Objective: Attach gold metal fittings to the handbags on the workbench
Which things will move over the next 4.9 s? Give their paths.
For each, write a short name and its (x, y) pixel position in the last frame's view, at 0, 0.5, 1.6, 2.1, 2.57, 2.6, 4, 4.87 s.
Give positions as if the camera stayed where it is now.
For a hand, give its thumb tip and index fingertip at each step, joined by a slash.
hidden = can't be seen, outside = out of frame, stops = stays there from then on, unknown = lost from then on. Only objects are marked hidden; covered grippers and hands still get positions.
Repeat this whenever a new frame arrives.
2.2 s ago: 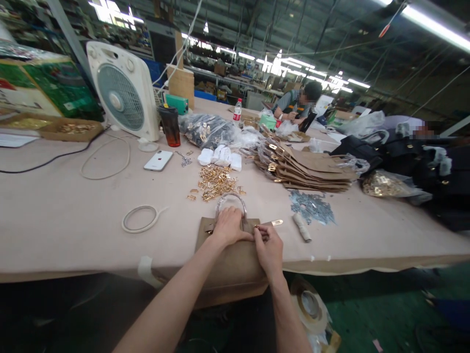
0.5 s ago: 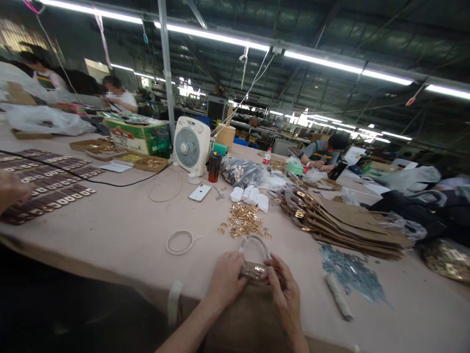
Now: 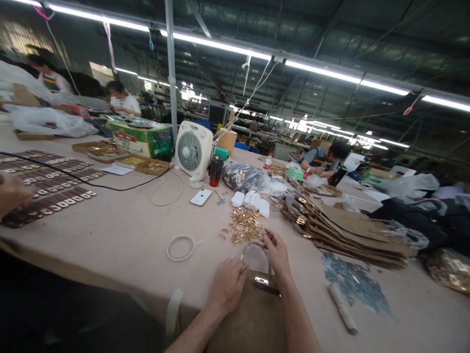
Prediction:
brown handbag with handle: (251, 316) (247, 296) (252, 318) (252, 317) (253, 317) stops
small gold metal fitting: hidden (253, 223) (249, 262) (247, 262) (248, 265) (248, 265) (251, 270) (274, 278)
left hand: (247, 267)/(247, 276) (240, 261)/(242, 270) (248, 265)/(252, 257) (248, 266)/(246, 260) (248, 268)/(250, 261) (248, 268)/(250, 261) (250, 273)/(253, 267) (250, 272)/(257, 264)
right hand: (265, 234)/(264, 230) (247, 222)/(250, 221) (254, 267)/(251, 259) (251, 269)/(251, 265) (253, 269)/(253, 269) (253, 269)/(253, 270) (257, 266)/(252, 270) (258, 270)/(250, 265)

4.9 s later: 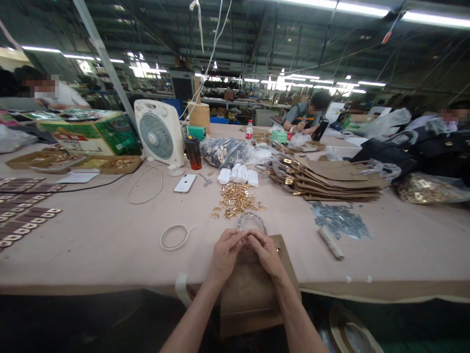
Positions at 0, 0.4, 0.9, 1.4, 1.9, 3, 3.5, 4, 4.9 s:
small gold metal fitting: (267, 240) (278, 240) (268, 257) (263, 241) (259, 245) (258, 247) (258, 246) (255, 240) (254, 240)
left hand: (243, 241)/(248, 232) (250, 246)/(251, 240) (257, 244)/(258, 244) (244, 234)/(250, 225) (230, 235)/(233, 235) (239, 239)/(239, 234) stops
right hand: (249, 238)/(243, 235) (278, 242)/(280, 237) (267, 260)/(266, 253) (263, 245)/(261, 239) (260, 249)/(258, 243) (262, 251)/(256, 245) (262, 251)/(255, 243) (262, 252)/(252, 243) (260, 252)/(252, 242)

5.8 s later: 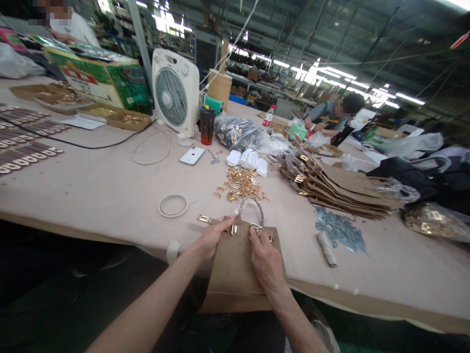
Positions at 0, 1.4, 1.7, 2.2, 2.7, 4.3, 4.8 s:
brown handbag with handle: (241, 267) (240, 267) (242, 263) (246, 263) (253, 259) (242, 325) (240, 334)
small gold metal fitting: (251, 227) (249, 233) (249, 233) (255, 233) (259, 234) hidden hidden
left hand: (237, 219)/(240, 218) (242, 230)/(242, 221) (241, 232)/(237, 219) (242, 228)/(240, 219) (240, 229)/(237, 219) outside/(194, 338) unknown
right hand: (259, 244)/(251, 229) (255, 252)/(249, 234) (259, 250)/(254, 236) (273, 245)/(287, 231) (286, 238)/(292, 227) unknown

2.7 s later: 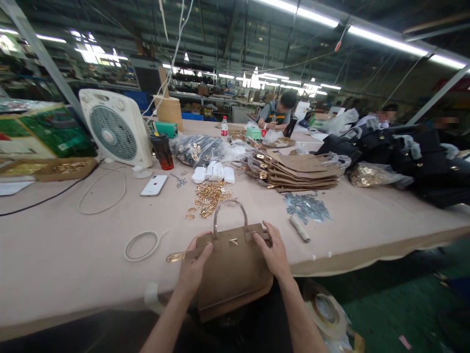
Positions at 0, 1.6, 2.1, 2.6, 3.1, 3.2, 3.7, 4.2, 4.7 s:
brown handbag with handle: (234, 268) (199, 337) (192, 346) outside (248, 309) (240, 314) (237, 297) (228, 280) (231, 274)
left hand: (213, 244)/(210, 235) outside unknown

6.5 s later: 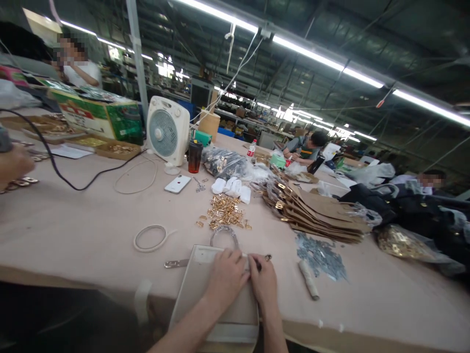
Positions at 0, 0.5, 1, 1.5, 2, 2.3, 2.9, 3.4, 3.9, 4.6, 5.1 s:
brown handbag with handle: (217, 299) (215, 297) (222, 288) (220, 291) (221, 300) (221, 301) (221, 302) (219, 304) (218, 303) stops
small silver backing plate: hidden hidden hidden hidden (329, 278) (325, 274) (236, 252) (227, 257) stops
left hand: (248, 274)/(247, 263) (249, 269)/(248, 265) (252, 267)/(251, 261) (252, 266)/(251, 261) (240, 279)/(239, 257) (228, 274)/(228, 254) (233, 273)/(229, 254) (233, 270)/(229, 255) (230, 268)/(229, 254) (231, 268)/(229, 256) (222, 259)/(230, 253)
right hand: (250, 258)/(248, 257) (256, 259)/(259, 252) (317, 264)/(316, 258) (322, 271)/(323, 270) (319, 273)/(321, 271) (326, 272)/(327, 272) (239, 253)/(239, 252) (229, 258)/(228, 260) (228, 259)/(228, 259) (228, 259)/(225, 263) (226, 260)/(224, 263)

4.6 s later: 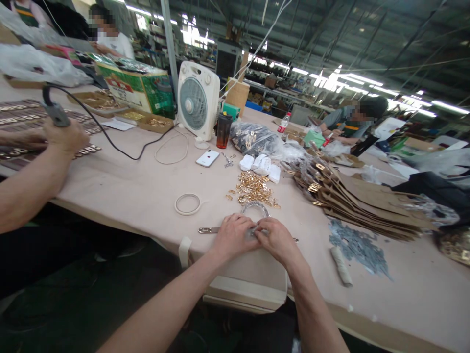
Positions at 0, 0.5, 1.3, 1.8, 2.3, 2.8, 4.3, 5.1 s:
brown handbag with handle: (248, 267) (247, 264) (246, 265) (244, 266) (246, 266) (246, 265) (249, 263) (249, 254)
left hand: (260, 240)/(258, 229) (252, 230)/(259, 227) (250, 231)/(258, 228) (254, 232)/(257, 229) (254, 229)/(255, 229) (256, 239)/(259, 228) (259, 245)/(258, 225) (285, 243)/(282, 239)
right hand: (257, 231)/(254, 234) (256, 232)/(253, 234) (257, 232)/(253, 231) (265, 233)/(263, 235) (262, 233)/(260, 234) (273, 229)/(270, 231) (296, 237)/(294, 232) (288, 257)/(291, 240)

